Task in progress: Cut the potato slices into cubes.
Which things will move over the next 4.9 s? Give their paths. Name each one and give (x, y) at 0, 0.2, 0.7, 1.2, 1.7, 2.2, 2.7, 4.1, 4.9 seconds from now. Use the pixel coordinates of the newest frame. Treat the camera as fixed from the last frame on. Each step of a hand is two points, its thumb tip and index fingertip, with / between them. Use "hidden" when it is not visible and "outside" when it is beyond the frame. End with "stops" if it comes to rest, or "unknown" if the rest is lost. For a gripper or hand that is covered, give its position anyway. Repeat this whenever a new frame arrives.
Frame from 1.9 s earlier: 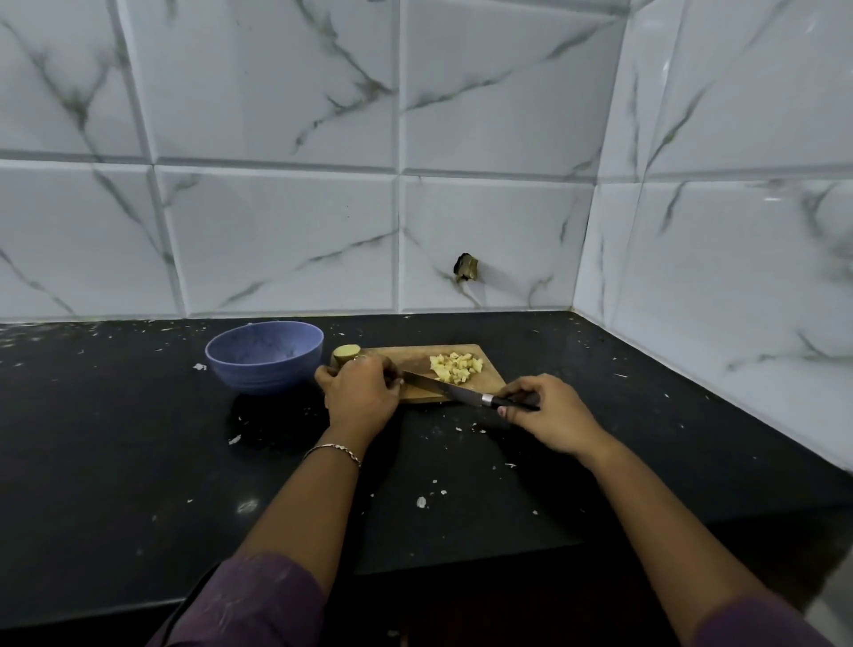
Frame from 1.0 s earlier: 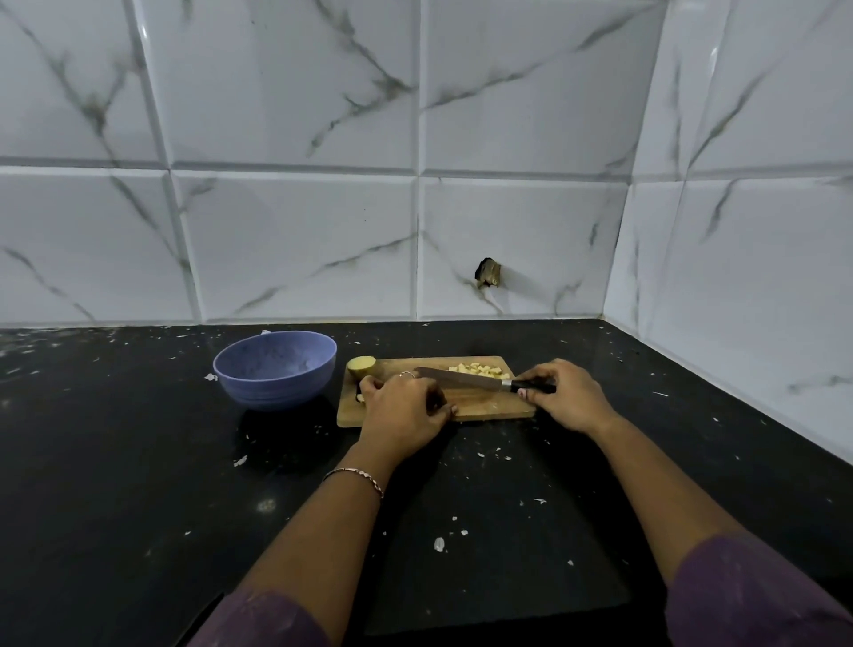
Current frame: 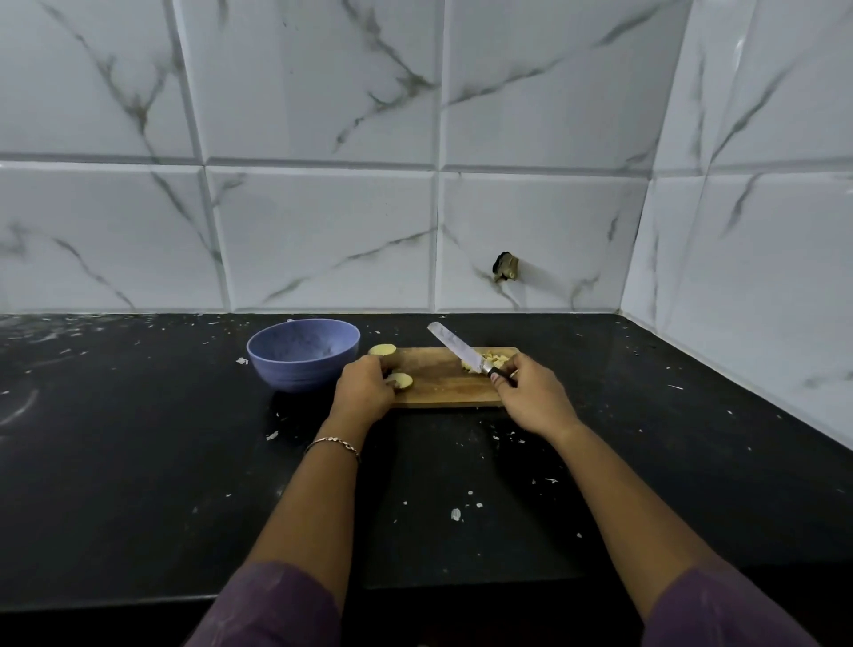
kitchen knife with black handle: (473, 358) (472, 366) (478, 373) (486, 386) (483, 401) (476, 403) (470, 400) stops
potato slices: (400, 382) (409, 382) (419, 381) (435, 382) (453, 384) (452, 383) stops
left hand: (393, 383)/(386, 369) (408, 382)/(400, 380) (424, 379)/(412, 361) (410, 370)/(417, 367) (448, 384)/(444, 380) (441, 380)/(441, 378) (442, 384)/(443, 381) (446, 400)/(440, 393) (444, 398)/(436, 387)
right hand: (493, 375)/(500, 374) (493, 381)/(500, 378) (496, 386)/(500, 383) (503, 398)/(506, 396) (500, 429)/(496, 391) (496, 430)/(491, 384) (490, 439)/(480, 383) (478, 427)/(471, 408) (479, 445)/(475, 412)

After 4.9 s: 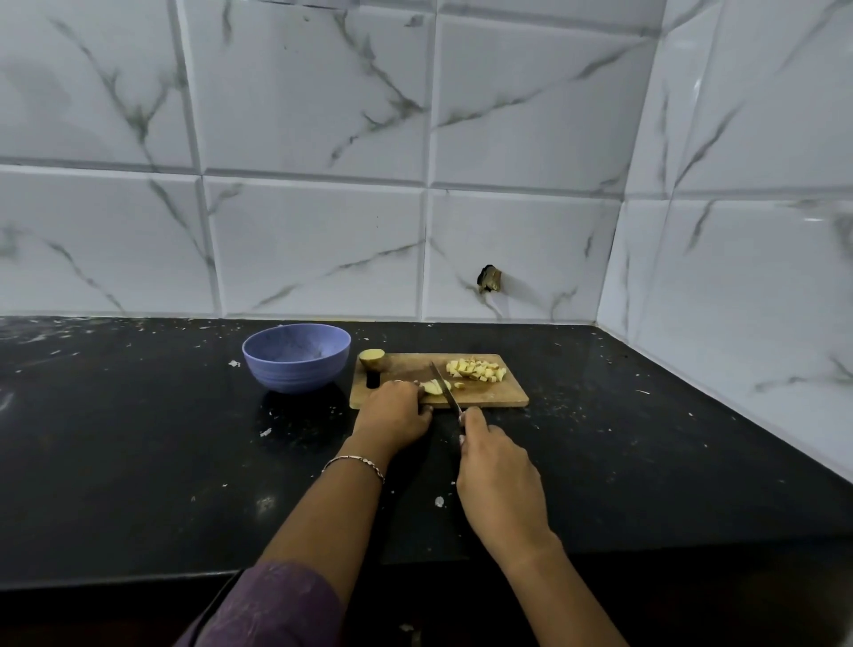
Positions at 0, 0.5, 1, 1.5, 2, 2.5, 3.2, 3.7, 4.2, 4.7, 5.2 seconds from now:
kitchen knife with black handle: (450, 398) (445, 405) (437, 405) (471, 366) (469, 359) (476, 358) (466, 370) (462, 383) (462, 376) (458, 377) (453, 376)
left hand: (430, 399)/(423, 389) (429, 404)/(423, 401) (430, 402)/(426, 397) (428, 394)/(421, 381) (443, 387)/(431, 372) (449, 384)/(437, 372) (439, 382)/(433, 372) (440, 377)/(426, 370) (441, 378)/(436, 378) stops
right hand: (462, 439)/(458, 409) (456, 430)/(450, 413) (449, 425)/(438, 406) (487, 373)/(483, 364) (482, 370)/(481, 360) (488, 370)/(487, 360) (488, 385)/(472, 363) (483, 397)/(466, 378) (483, 391)/(468, 368) (480, 392)/(466, 373) (475, 392)/(461, 371)

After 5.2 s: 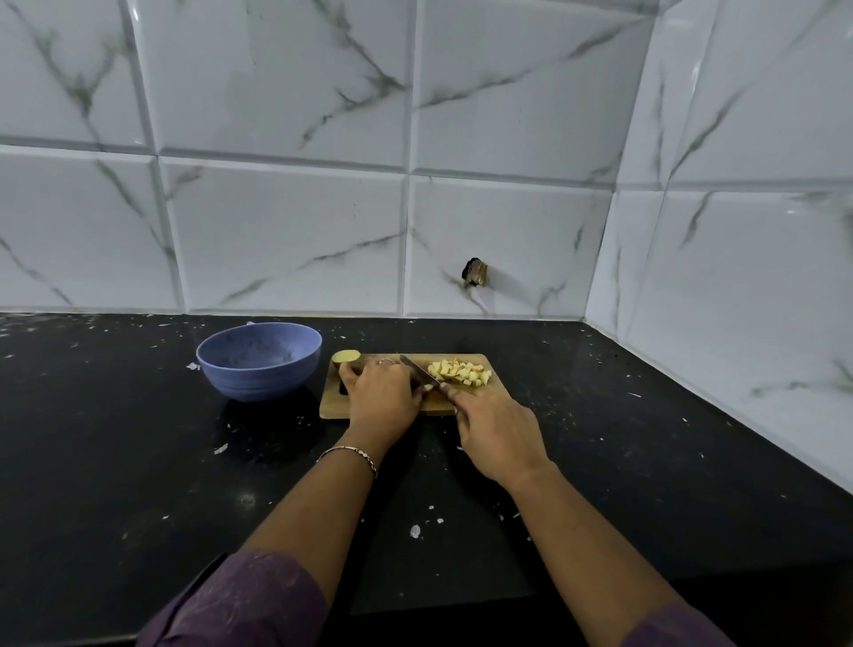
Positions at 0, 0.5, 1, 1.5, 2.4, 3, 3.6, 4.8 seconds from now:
potato slices: (426, 388) (428, 387) (427, 387) (427, 386) (406, 390) (391, 393) (396, 393) (418, 390)
left hand: (419, 381)/(414, 377) (418, 379)/(412, 386) (419, 381)/(411, 381) (420, 381)/(413, 382) (417, 380)/(407, 380) (383, 385)/(386, 369) (405, 391)/(405, 384) (410, 378)/(413, 372)

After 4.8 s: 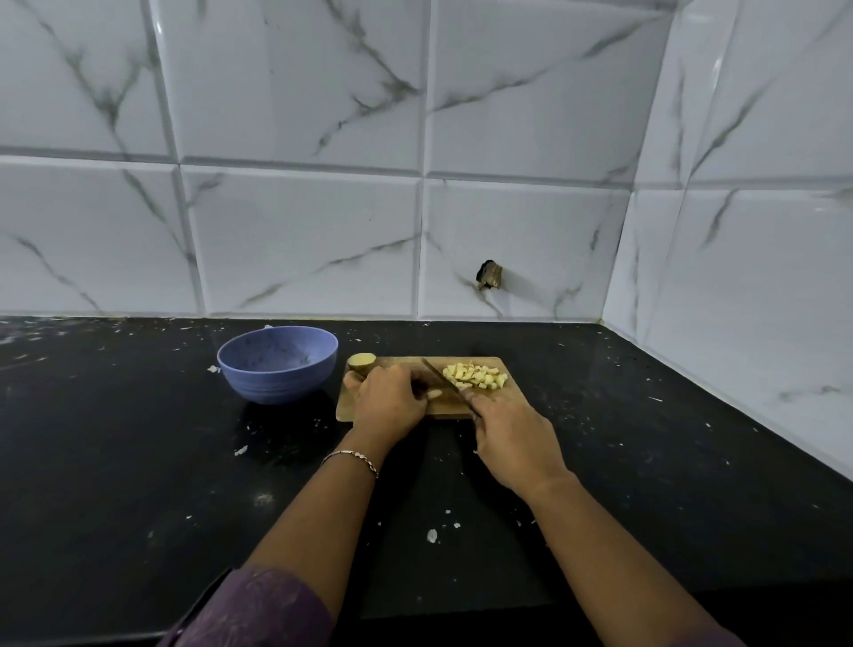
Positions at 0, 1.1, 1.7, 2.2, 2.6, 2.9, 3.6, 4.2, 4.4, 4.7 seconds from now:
potato slices: (433, 394) (433, 392) (433, 392) (433, 391) (430, 393) (430, 394) (428, 392) (401, 397) stops
left hand: (425, 382)/(428, 375) (428, 386)/(421, 386) (428, 388)/(422, 386) (427, 383)/(419, 381) (421, 383)/(416, 379) (421, 384)/(418, 382) (414, 376)/(416, 373) (399, 390)/(391, 388) (403, 394)/(391, 402) (404, 393)/(385, 380)

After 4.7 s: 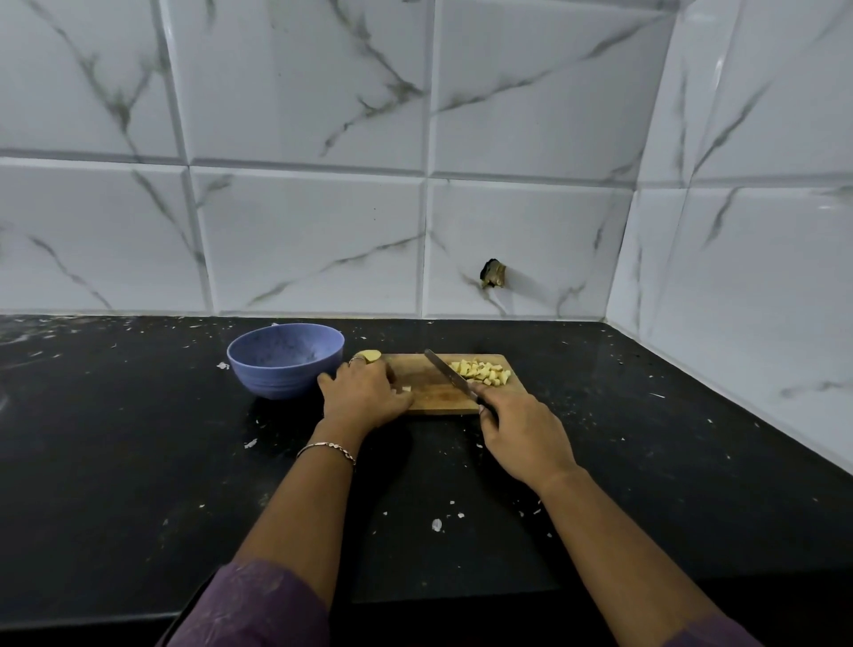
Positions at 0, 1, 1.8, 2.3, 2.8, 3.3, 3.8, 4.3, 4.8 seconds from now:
kitchen knife with black handle: (461, 383) (449, 387) (448, 382) (448, 385) stops
potato slices: (405, 390) (429, 390) stops
left hand: (409, 388)/(390, 376) (419, 380)/(427, 373) (423, 381)/(417, 380) (425, 379)/(418, 382) (424, 380)/(416, 382) stops
right hand: (480, 402)/(466, 373) (470, 404)/(458, 375) (474, 402)/(459, 372) (472, 402)/(458, 375) (474, 402)/(456, 375) (470, 400)/(456, 372) (467, 402)/(454, 376) (466, 404)/(451, 377) (464, 403)/(446, 376)

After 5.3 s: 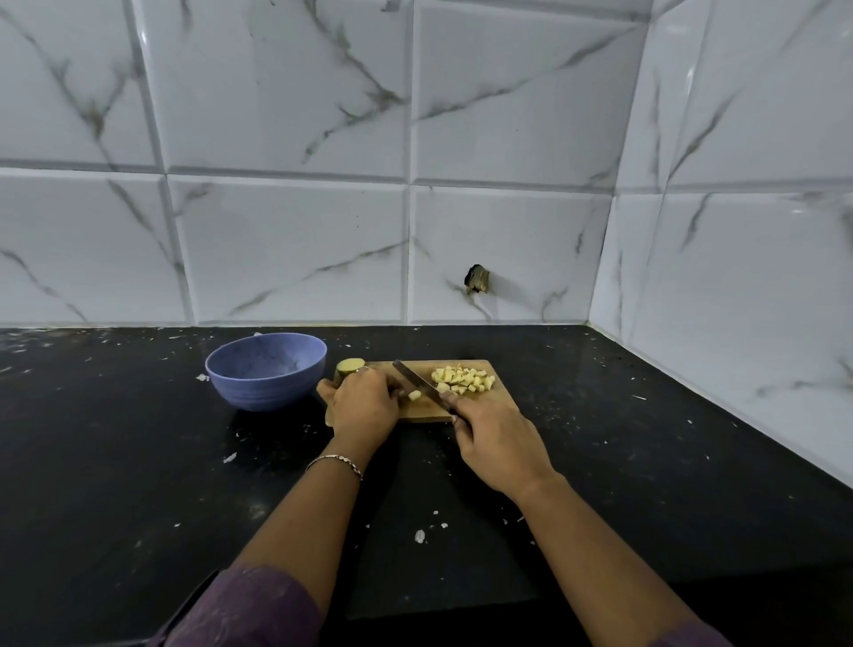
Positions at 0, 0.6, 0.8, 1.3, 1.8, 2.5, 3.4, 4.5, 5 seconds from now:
kitchen knife with black handle: (432, 392) (426, 396) (424, 397) (424, 392) (436, 396) (424, 398) (420, 396) (414, 398) (426, 396)
left hand: (395, 386)/(396, 388) (405, 387)/(403, 384) (407, 387)/(401, 386) (375, 380)/(375, 376) (384, 397)/(368, 396) (402, 391)/(396, 382) (403, 392)/(398, 383) (397, 396)/(390, 398) (400, 391)/(388, 391)
right hand: (455, 408)/(439, 377) (446, 413)/(431, 384) (445, 412)/(428, 384) (449, 409)/(435, 379) (458, 410)/(443, 384) (448, 412)/(434, 384) (443, 413)/(426, 387) (439, 415)/(422, 386) (447, 410)/(430, 379)

